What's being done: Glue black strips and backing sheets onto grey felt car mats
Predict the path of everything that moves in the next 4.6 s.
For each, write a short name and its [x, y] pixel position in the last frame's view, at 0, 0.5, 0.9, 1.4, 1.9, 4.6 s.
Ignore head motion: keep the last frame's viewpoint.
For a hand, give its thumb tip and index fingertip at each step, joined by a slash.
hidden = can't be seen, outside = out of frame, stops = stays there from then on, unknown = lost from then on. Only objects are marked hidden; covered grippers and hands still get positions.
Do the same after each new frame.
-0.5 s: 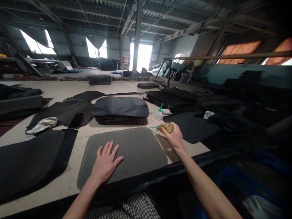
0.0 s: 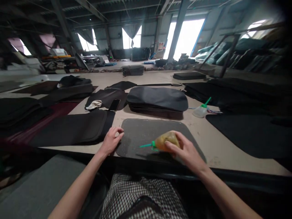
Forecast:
amber glue bottle with green nozzle: [166, 142] [138, 145] [174, 149] [230, 162] [253, 162] [211, 132]
grey felt mat: [155, 137] [160, 141] [154, 140] [154, 140] [157, 140] [160, 141]
left hand: [124, 134]/[124, 132] [122, 144]/[121, 144] [123, 144]/[122, 142] [122, 144]/[121, 143] [143, 142]/[145, 134] [103, 125]/[100, 130]
right hand: [167, 142]/[168, 136] [136, 149]/[138, 139] [174, 151]/[174, 141] [235, 163]/[232, 153] [259, 159]/[259, 155] [204, 160]/[203, 149]

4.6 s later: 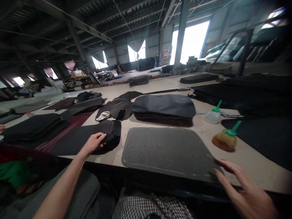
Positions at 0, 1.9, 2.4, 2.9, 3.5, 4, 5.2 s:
black strip: [109, 140] [161, 180] [184, 165] [185, 158] [186, 154] [186, 153] [185, 152]
left hand: [108, 135]/[106, 140] [153, 185]/[152, 179] [166, 135]/[163, 136] [176, 129]/[175, 130] [175, 129]/[176, 128] [177, 130]/[176, 130] [178, 134]/[176, 132]
right hand: [215, 174]/[214, 161] [176, 190]/[164, 183] [204, 184]/[194, 178] unknown

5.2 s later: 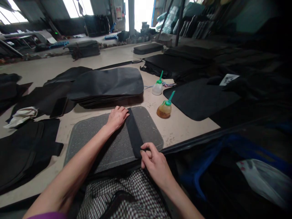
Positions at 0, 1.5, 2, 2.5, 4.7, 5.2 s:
black strip: [134, 133] [133, 133] [133, 134] [134, 134] [116, 136] [116, 136]
black strip: [39, 146] [39, 146] [39, 146] [39, 146] hidden [90, 167]
left hand: [129, 114]/[128, 112] [129, 115]/[128, 112] [130, 115]/[128, 113] [126, 109]/[124, 108] unknown
right hand: [142, 151]/[141, 150] [142, 153]/[139, 153] [143, 156]/[138, 153] [144, 157]/[137, 155] unknown

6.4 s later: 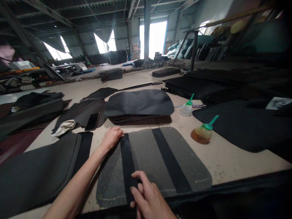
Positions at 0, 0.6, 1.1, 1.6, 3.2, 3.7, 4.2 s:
black strip: [128, 164] [123, 166] [121, 170] [123, 168] [153, 151] stops
black backing sheet with printed text: [244, 127] [244, 127] [244, 127] [244, 127] [236, 122] [239, 121] [273, 149]
left hand: [123, 135]/[121, 136] [122, 136]/[123, 136] [123, 141]/[122, 141] [124, 142]/[123, 141] unknown
right hand: [131, 188]/[130, 180] [126, 190]/[128, 184] [128, 197]/[126, 191] [129, 197]/[128, 192] [245, 146]/[238, 144] [257, 135]/[258, 137] outside/[280, 192]

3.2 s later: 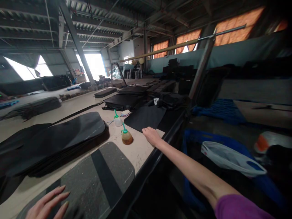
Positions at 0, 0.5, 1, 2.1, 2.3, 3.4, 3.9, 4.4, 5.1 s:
black backing sheet with printed text: [145, 118] [147, 117] [153, 129] [133, 183] [130, 202] [71, 204] [67, 213] [68, 214] [83, 198]
right hand: [145, 133]/[144, 133] [147, 124]/[148, 125] [144, 154]/[144, 158] [163, 176]/[156, 180] [168, 198]/[159, 189] [116, 164]/[117, 157] [120, 163]/[120, 156] [121, 164]/[121, 157] [121, 165]/[122, 157]

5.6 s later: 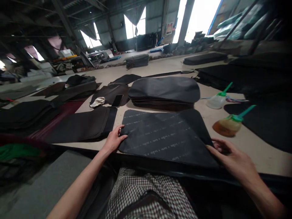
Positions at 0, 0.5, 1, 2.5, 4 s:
black backing sheet with printed text: [164, 137] [164, 136] [162, 136] [158, 138] [154, 154]
left hand: [126, 136]/[124, 126] [126, 136]/[124, 127] [126, 136]/[127, 131] [136, 124]/[131, 115] [111, 162]/[103, 147]
right hand: [208, 147]/[212, 141] [208, 146]/[212, 141] [209, 144]/[212, 136] [182, 123]/[190, 115] [236, 183]/[224, 182]

